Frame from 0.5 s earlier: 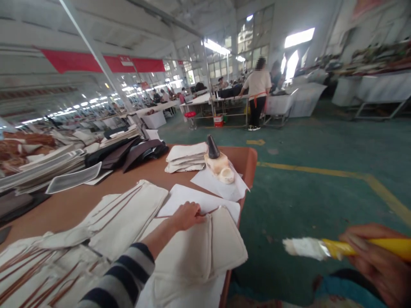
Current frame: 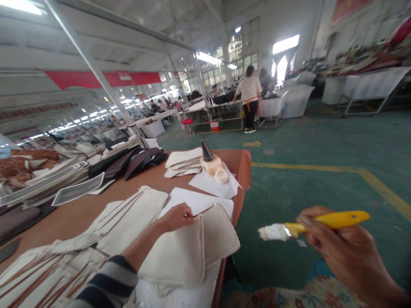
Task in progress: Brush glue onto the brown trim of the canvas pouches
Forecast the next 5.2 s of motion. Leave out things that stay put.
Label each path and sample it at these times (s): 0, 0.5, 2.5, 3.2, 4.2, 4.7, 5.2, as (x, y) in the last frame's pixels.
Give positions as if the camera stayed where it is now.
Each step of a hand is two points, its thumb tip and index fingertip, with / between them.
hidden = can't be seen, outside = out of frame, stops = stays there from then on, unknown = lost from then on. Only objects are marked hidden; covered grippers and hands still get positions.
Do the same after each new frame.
yellow-handled glue brush: (311, 224) (282, 237) hidden (267, 201) outside hidden hidden
canvas pouch with brown trim: (175, 252) outside hidden (139, 224) hidden hidden hidden
canvas pouch with brown trim: (218, 234) (218, 234) (218, 234) (217, 249) hidden hidden hidden
left hand: (196, 219)/(190, 221) (231, 253)/(225, 253) unknown
right hand: (302, 215)/(300, 223) (281, 225)/(277, 235) unknown

